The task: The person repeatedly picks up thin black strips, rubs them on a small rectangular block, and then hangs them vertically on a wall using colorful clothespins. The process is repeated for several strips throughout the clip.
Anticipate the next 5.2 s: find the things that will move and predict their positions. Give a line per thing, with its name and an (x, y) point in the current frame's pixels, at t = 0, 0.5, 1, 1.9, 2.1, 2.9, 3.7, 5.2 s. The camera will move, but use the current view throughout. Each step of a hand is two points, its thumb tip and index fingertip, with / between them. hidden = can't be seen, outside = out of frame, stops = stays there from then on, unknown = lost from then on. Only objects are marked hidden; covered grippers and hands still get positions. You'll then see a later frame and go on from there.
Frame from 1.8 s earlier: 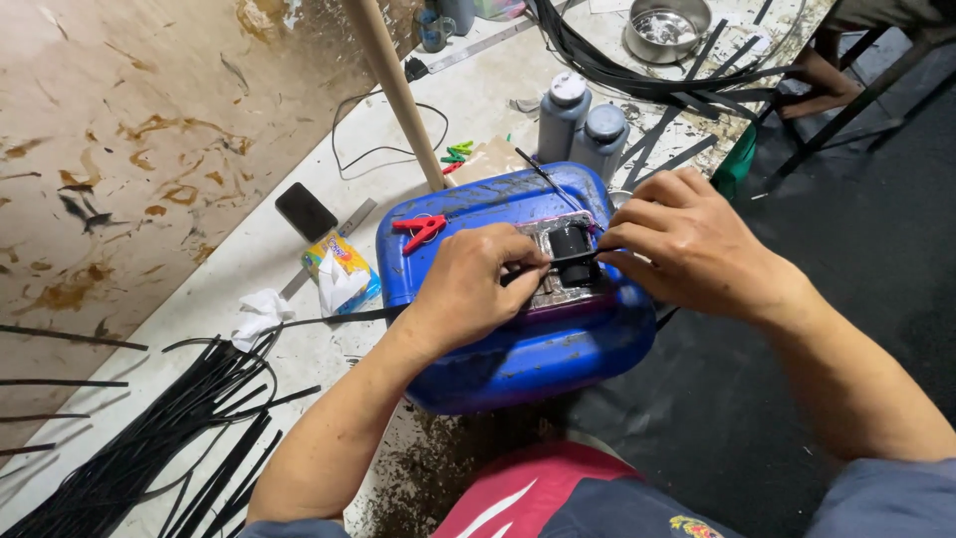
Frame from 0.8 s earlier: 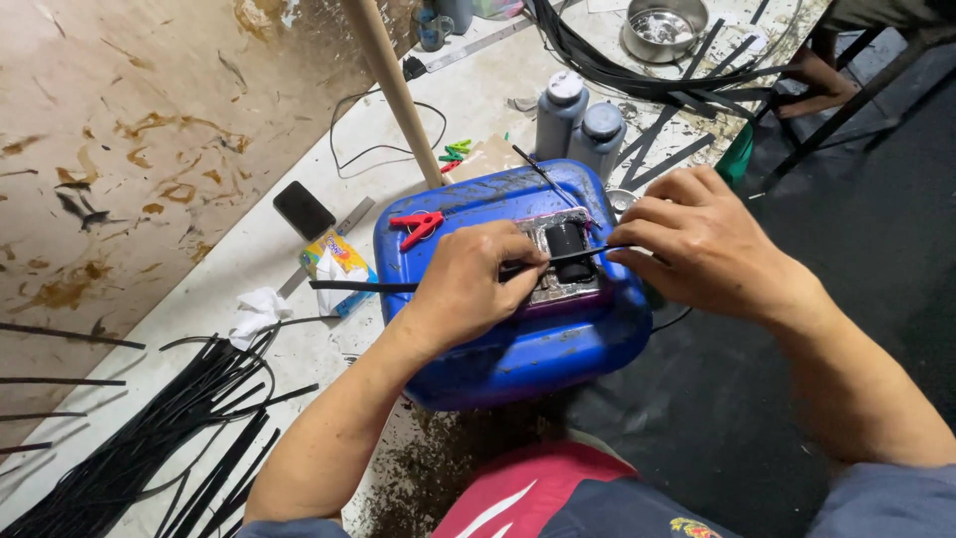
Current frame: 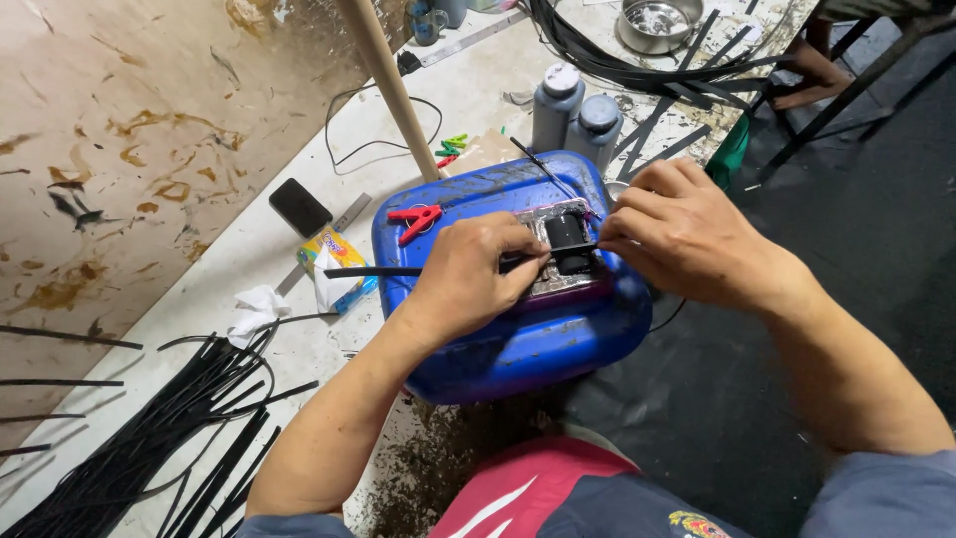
thin black strip: (577, 248) (569, 251) (573, 250) (574, 250) (592, 245) (577, 249) (609, 241) (732, 445)
left hand: (541, 259)/(544, 255) (539, 262)/(544, 257) (539, 264)/(542, 258) (542, 259)/(543, 257) (540, 260)/(543, 258) (541, 265)/(544, 259) (537, 276)/(591, 237) (713, 448)/(700, 474)
right hand: (603, 240)/(615, 235) (590, 246)/(601, 240) (594, 242)/(611, 240) (596, 244)/(602, 239) (615, 239)/(633, 232) (588, 244)/(609, 241) (629, 227)/(641, 231) (748, 447)/(777, 446)

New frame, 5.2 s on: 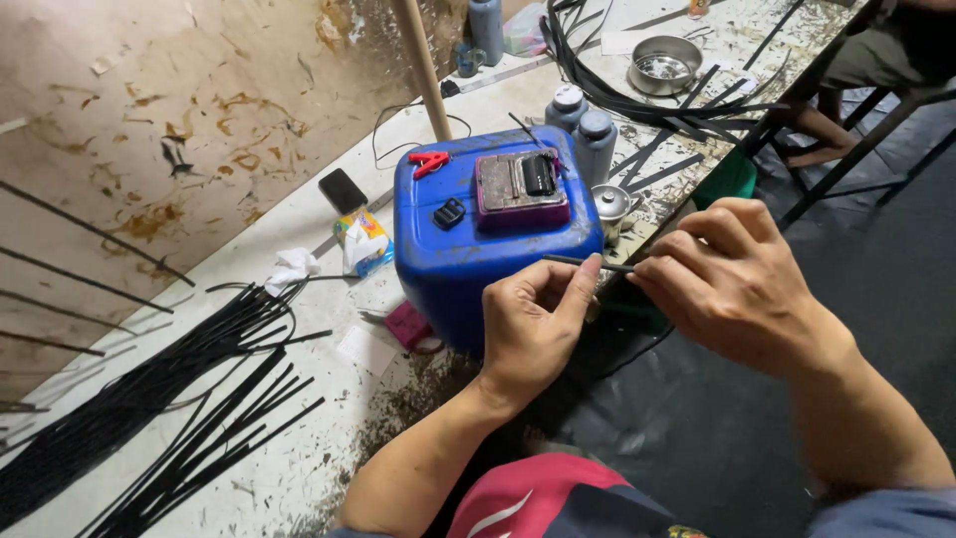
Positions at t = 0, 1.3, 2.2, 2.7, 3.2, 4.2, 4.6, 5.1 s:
thin black strip: (615, 267) outside outside outside outside outside hidden hidden
left hand: (598, 262)/(595, 293) outside unknown
right hand: (626, 269)/(649, 272) outside outside outside outside outside outside outside

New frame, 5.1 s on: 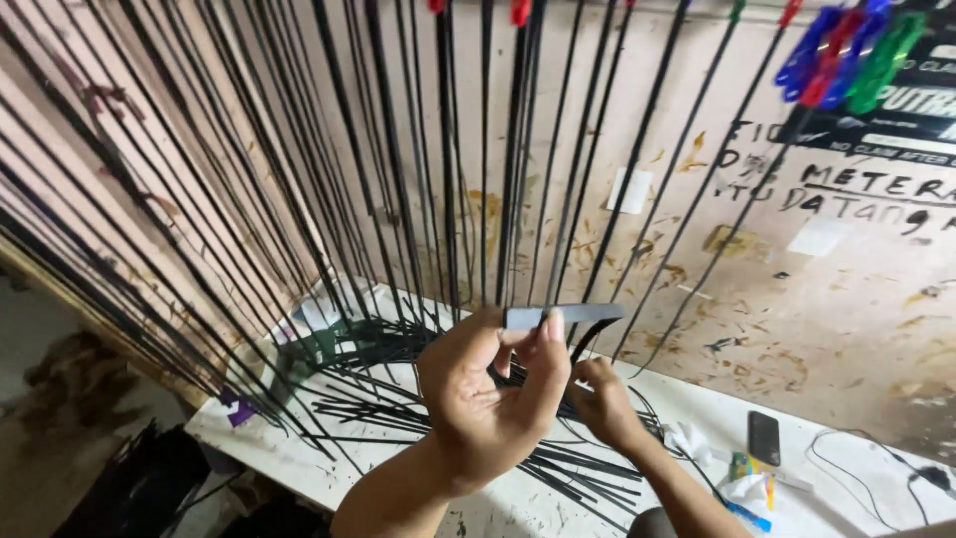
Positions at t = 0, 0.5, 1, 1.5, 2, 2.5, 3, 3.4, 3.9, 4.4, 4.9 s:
thin black strip: (595, 326) (597, 385) (604, 346) (684, 225) (638, 226) (620, 215) (604, 215) (617, 217) (609, 218) (589, 217) (561, 223)
blue clothespin: (807, 52) (807, 52) (807, 52) (807, 52) (796, 59) outside (688, 2) (678, 6) (674, 15) (655, 10) (617, 9)
left hand: (557, 328)/(539, 368) (636, 248)/(618, 279) (621, 227)/(606, 252) (632, 172)/(628, 176) (650, 149)/(653, 149) (650, 124)/(645, 138) (640, 111)/(644, 114) (636, 106)/(648, 102) (633, 103)/(646, 96) (617, 98)/(623, 84) (596, 138)/(586, 99)
right hand: (568, 383)/(570, 380) (551, 407)/(567, 409) (558, 415)/(577, 413) (744, 187)/(824, 149) (743, 102)/(788, 19) (705, 32)/outside outside outside outside outside outside

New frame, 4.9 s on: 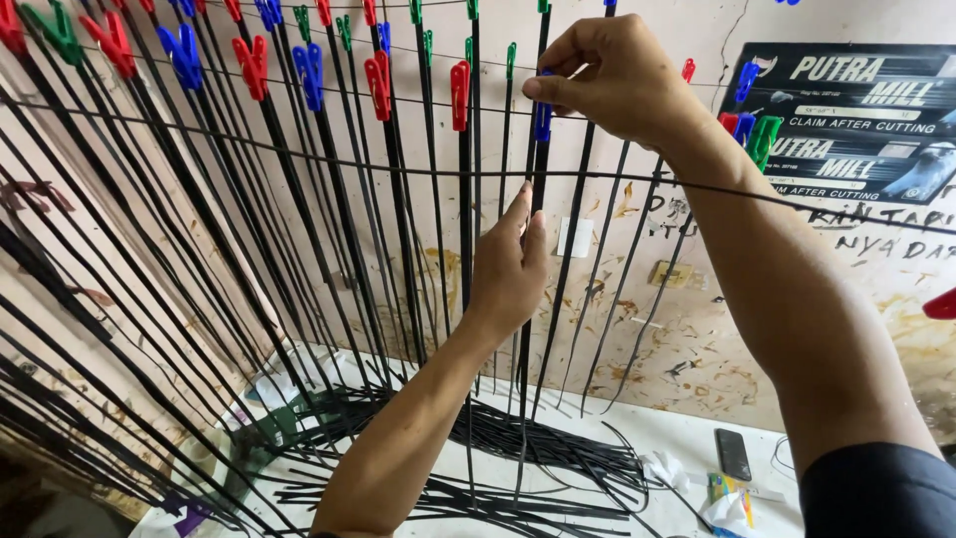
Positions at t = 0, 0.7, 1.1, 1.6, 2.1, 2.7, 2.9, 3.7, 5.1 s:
thin black strip: hidden hidden hidden hidden hidden (532, 535) (532, 535) (532, 535) outside
left hand: (540, 218)/(527, 182) (522, 246)/(506, 204) (552, 363)/(560, 343) (589, 470)/(593, 475) outside outside outside outside outside
right hand: (525, 94)/(542, 75) (577, 95)/(575, 93) (594, 268)/(597, 270) (606, 420)/(599, 420) (591, 521)/(586, 533) outside outside outside outside

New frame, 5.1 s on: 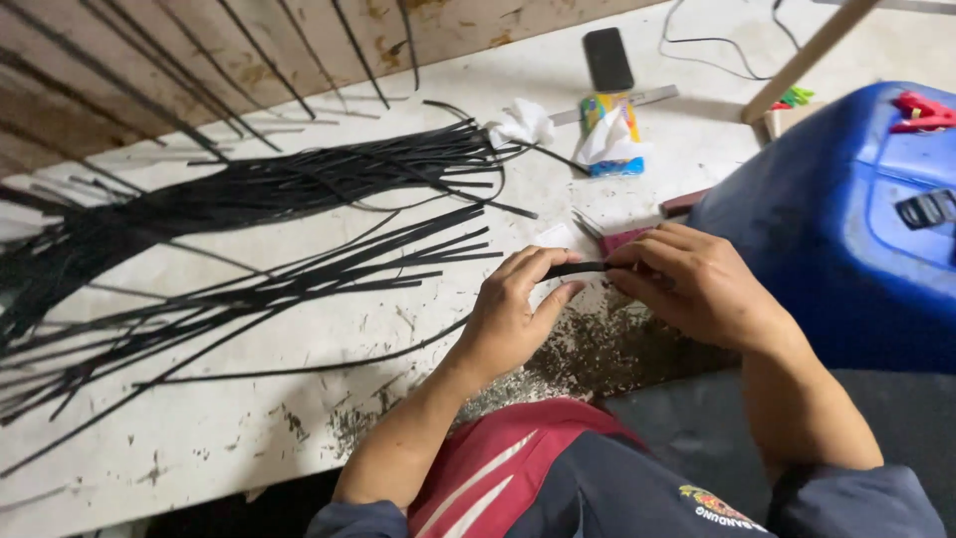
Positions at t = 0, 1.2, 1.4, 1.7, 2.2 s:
thin black strip: (411, 350) (735, 285) (774, 282) outside (943, 200)
left hand: (577, 279)/(582, 257) outside outside outside outside
right hand: (613, 277)/(613, 269) outside outside outside outside

